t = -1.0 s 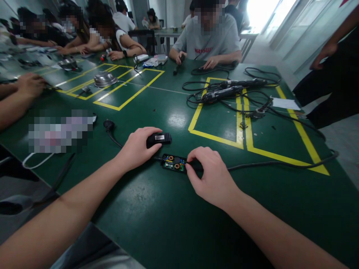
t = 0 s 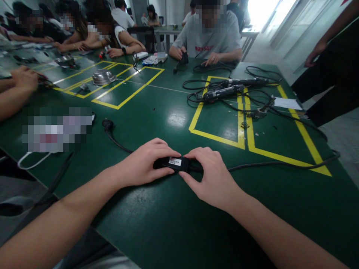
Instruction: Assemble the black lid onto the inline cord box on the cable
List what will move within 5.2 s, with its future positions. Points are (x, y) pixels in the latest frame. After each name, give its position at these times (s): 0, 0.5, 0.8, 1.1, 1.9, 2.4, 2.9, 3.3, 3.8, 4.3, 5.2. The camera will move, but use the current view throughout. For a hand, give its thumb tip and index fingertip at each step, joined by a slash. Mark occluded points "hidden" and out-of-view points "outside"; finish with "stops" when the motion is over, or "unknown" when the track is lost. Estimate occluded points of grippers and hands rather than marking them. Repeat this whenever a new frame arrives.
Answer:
black lid with white label: (174, 163) (174, 163) (174, 163) (174, 164) (175, 163) (164, 140) (159, 139) (159, 139) (159, 139) (159, 139) (175, 163)
left hand: (174, 171)/(181, 159) (174, 171)/(181, 158) (174, 171)/(181, 158) (173, 172)/(181, 158) (172, 172)/(182, 157) (164, 146)/(165, 136) (164, 159)/(160, 160) (164, 163)/(161, 164) (162, 161)/(159, 166) (163, 151)/(162, 155) (175, 171)/(181, 160)
right hand: (184, 171)/(183, 163) (184, 171)/(183, 163) (183, 171)/(183, 163) (183, 171)/(183, 164) (183, 171)/(183, 164) (186, 167)/(187, 158) (189, 166)/(187, 169) (188, 166)/(187, 168) (191, 164)/(190, 171) (190, 164)/(189, 171) (183, 170)/(182, 161)

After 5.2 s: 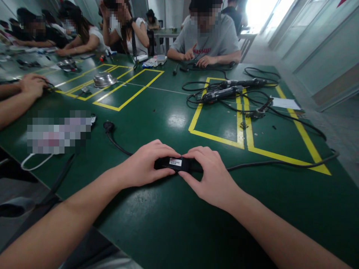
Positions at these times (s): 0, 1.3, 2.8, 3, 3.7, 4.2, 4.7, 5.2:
black lid with white label: (175, 163) (174, 165) (164, 140) (160, 138) (163, 140) (163, 140) (163, 140) (172, 149)
left hand: (175, 171)/(182, 160) (173, 172)/(179, 162) (164, 147)/(163, 140) (158, 144)/(159, 140) (163, 164)/(162, 167) (162, 162)/(160, 166) (163, 155)/(161, 159) (168, 156)/(173, 143)
right hand: (184, 171)/(182, 161) (182, 172)/(180, 164) (186, 167)/(185, 154) (188, 167)/(187, 165) (188, 168)/(186, 170) (190, 166)/(189, 171) (191, 165)/(190, 172) (186, 167)/(188, 148)

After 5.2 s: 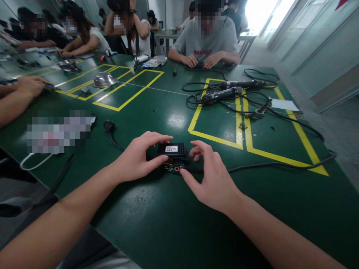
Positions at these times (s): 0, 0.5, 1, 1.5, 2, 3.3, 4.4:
black lid with white label: (171, 149) (175, 164) (175, 164) (175, 165) (175, 159) (162, 138) (162, 138)
left hand: (167, 157)/(173, 143) (169, 171)/(177, 159) (170, 171)/(178, 160) (170, 172)/(178, 160) (171, 165)/(175, 150) (165, 163)/(163, 164) (161, 157)/(161, 161)
right hand: (185, 168)/(187, 149) (180, 171)/(182, 163) (180, 172)/(182, 164) (180, 172)/(182, 164) (182, 169)/(184, 155) (188, 164)/(187, 170) (193, 164)/(191, 170)

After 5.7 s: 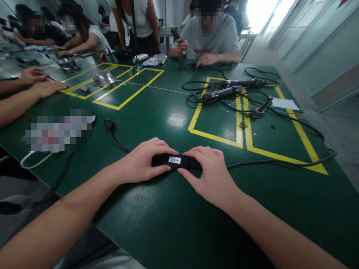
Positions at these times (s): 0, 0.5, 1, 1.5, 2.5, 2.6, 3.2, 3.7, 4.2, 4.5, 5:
black lid with white label: (174, 161) (174, 161) (175, 157) (160, 137) (158, 136) (158, 136) (158, 136) (158, 136) (158, 136) (161, 137) (161, 138)
inline cord box on black cable: (175, 166) (175, 166) (176, 164) (174, 163) (176, 164) (176, 163) (177, 166) (173, 165) (175, 169) (167, 167) (172, 169)
left hand: (170, 167)/(179, 157) (171, 167)/(179, 157) (172, 163)/(176, 153) (156, 142)/(155, 141) (162, 161)/(162, 164) (163, 160)/(163, 165) (163, 164)/(162, 166) (160, 165)/(158, 165) (161, 160)/(163, 162) (158, 151)/(161, 152) (161, 167)/(157, 168)
right hand: (181, 166)/(181, 159) (181, 167)/(182, 159) (181, 166)/(182, 155) (186, 165)/(185, 162) (190, 164)/(189, 169) (192, 164)/(190, 170) (191, 167)/(189, 173) (88, 254)/(84, 253) (74, 260)/outside (178, 173)/(178, 174) (183, 170)/(183, 174)

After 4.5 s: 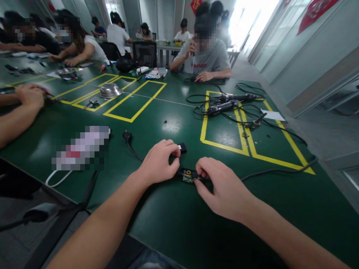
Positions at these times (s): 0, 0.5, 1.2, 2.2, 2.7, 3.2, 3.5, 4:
black lid with white label: (179, 148) (177, 149) (177, 149) (189, 171) (189, 172) (177, 151) stops
left hand: (176, 161)/(178, 162) (179, 176)/(176, 177) (173, 170)/(175, 175) (184, 178)/(195, 168) (185, 179)/(194, 168) (173, 157)/(174, 153) (179, 169)/(177, 170) (177, 169)/(177, 173)
right hand: (200, 181)/(202, 182) (201, 178)/(202, 182) (208, 177)/(205, 182) (203, 182)/(201, 165) (198, 179)/(197, 171) (203, 177)/(201, 175) (204, 176)/(201, 179) (205, 175)/(201, 176)

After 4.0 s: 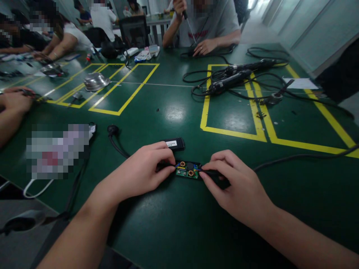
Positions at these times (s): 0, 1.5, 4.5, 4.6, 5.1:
black lid with white label: (172, 144) (174, 145) (189, 167) stops
left hand: (172, 166)/(172, 171) (173, 152)/(180, 141) (186, 175)/(198, 163) stops
right hand: (206, 170)/(202, 171) (205, 176)/(201, 161) outside outside (186, 237)/(165, 235)

